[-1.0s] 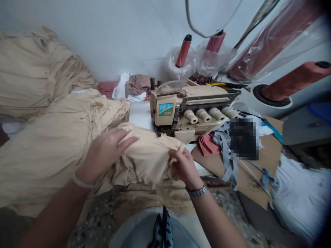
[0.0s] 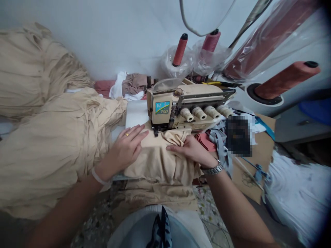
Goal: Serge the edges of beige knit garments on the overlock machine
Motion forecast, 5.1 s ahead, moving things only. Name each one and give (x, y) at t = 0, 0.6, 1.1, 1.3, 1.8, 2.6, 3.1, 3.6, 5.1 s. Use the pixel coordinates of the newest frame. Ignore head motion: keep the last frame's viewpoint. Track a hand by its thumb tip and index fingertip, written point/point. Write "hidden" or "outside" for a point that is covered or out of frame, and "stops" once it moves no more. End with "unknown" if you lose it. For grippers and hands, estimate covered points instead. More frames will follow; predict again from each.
beige knit garment: (155, 155) (158, 156) (158, 153) (153, 153) (154, 154) (157, 153) (158, 176) (153, 164) (159, 150)
left hand: (139, 143)/(149, 134) (145, 151)/(152, 140) (144, 138)/(151, 130) (136, 130)/(141, 126) (147, 158)/(153, 156) (160, 171)/(159, 158) (141, 181)/(141, 177) (140, 152)/(138, 153) (147, 151)/(155, 141)
right hand: (166, 148)/(165, 141) (166, 136)/(166, 138) (168, 142)/(168, 138) (172, 158)/(170, 149) (171, 146)/(165, 146) (174, 165)/(170, 164) (183, 202)/(177, 196) (180, 172)/(177, 172) (168, 139)/(169, 141)

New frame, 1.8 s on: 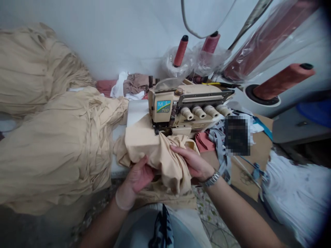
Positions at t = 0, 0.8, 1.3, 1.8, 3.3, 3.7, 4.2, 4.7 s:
beige knit garment: (154, 152) (158, 151) (158, 173) (153, 161) (160, 148) (159, 145) (154, 138) (138, 131)
left hand: (148, 155)/(154, 154) (160, 167)/(159, 156) (141, 178)/(142, 174) (141, 149)/(138, 150) (148, 149)/(155, 139) (147, 146)/(157, 139) (145, 149)/(155, 143) (136, 142)/(141, 127)
right hand: (171, 143)/(166, 144) (174, 161)/(170, 161) (182, 198)/(176, 192) (179, 169)/(177, 169) (168, 137)/(169, 139) (175, 149)/(170, 143) (172, 147)/(168, 139) (203, 154)/(213, 156)

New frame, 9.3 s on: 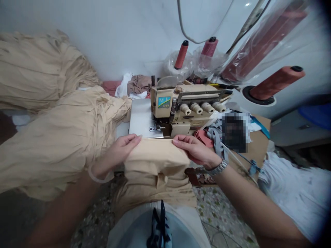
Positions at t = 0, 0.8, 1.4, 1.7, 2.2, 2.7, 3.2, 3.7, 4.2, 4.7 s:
beige knit garment: (155, 157) (143, 135) (144, 149) (158, 152) (153, 146) (154, 136) (139, 127) (145, 154) (161, 154) (153, 141)
left hand: (142, 137)/(140, 146) (144, 106)/(144, 104) (141, 136)/(148, 128) (151, 133)/(155, 124) (150, 118)/(153, 114) (152, 140)/(159, 137) (144, 124)/(149, 120) (140, 136)/(149, 131) (153, 135)/(154, 131) (144, 120)/(142, 114)
right hand: (173, 140)/(175, 146) (163, 140)/(162, 142) (149, 161)/(147, 162) (167, 161)/(165, 162) (166, 155)/(165, 157) (163, 151)/(164, 154) (169, 135)/(168, 141) (147, 157)/(150, 162) (169, 151)/(169, 157) (162, 146)/(162, 150)

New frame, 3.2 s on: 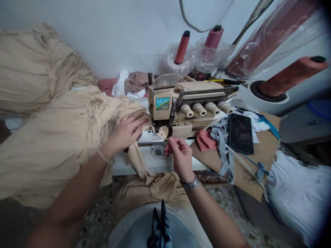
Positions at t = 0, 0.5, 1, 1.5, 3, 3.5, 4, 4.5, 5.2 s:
beige knit garment: (136, 131) (142, 161) (160, 160) (151, 147) (148, 164) (146, 148) (146, 135) (145, 140) (141, 142)
left hand: (141, 128)/(147, 123) (137, 141)/(147, 135) (151, 139)/(153, 134) (141, 123)/(138, 117) (149, 172)/(140, 159) (142, 127)/(130, 102) (150, 148)/(157, 142) (145, 141)/(155, 142) (143, 132)/(154, 133)
right hand: (168, 140)/(167, 146) (144, 165)/(148, 168) (168, 158)/(169, 163) (160, 153)/(161, 157) (171, 170)/(174, 180) (162, 152)/(160, 158) (161, 159)/(159, 162) (158, 158)/(158, 144) (160, 150)/(154, 140)

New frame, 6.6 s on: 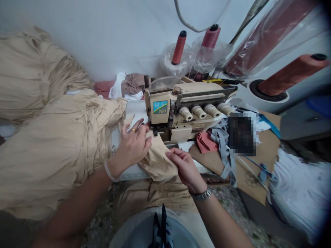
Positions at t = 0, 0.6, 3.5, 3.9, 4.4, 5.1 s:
beige knit garment: (156, 158) (151, 152) (150, 154) (135, 156) (145, 162) (147, 150)
left hand: (149, 137)/(151, 132) (143, 129)/(143, 123) (143, 167)/(146, 169) (120, 158)/(119, 153) (143, 171)/(133, 155) (151, 166)/(148, 160)
right hand: (165, 153)/(167, 158) (252, 124)/(254, 131) (229, 122)/(237, 129) (156, 158)/(155, 163) (165, 161)/(167, 166) (160, 154)/(157, 153)

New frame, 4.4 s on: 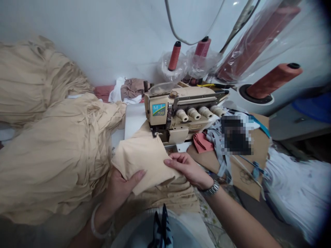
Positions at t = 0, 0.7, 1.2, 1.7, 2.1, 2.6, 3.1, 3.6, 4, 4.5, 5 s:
beige knit garment: (145, 162) (147, 150) (150, 152) (153, 155) (146, 156) (146, 141) (133, 135) (140, 146) (144, 157) (158, 161) (148, 149)
left hand: (143, 170)/(133, 156) (151, 165)/(148, 160) (153, 162)/(154, 152) (149, 174)/(147, 177) (141, 135)/(136, 139) (150, 150)/(156, 145) (142, 138)/(150, 138) (138, 148)/(145, 141) (139, 144)/(145, 133) (150, 140)/(151, 133) (141, 143)/(142, 137)
right hand: (165, 160)/(166, 165) (159, 153)/(156, 153) (164, 155)/(163, 152) (173, 163)/(179, 167) (164, 165)/(167, 169) (159, 159)/(163, 159) (165, 140)/(167, 143) (138, 164)/(139, 164) (147, 166)/(152, 172) (168, 161)/(169, 169) (158, 159)/(160, 158)

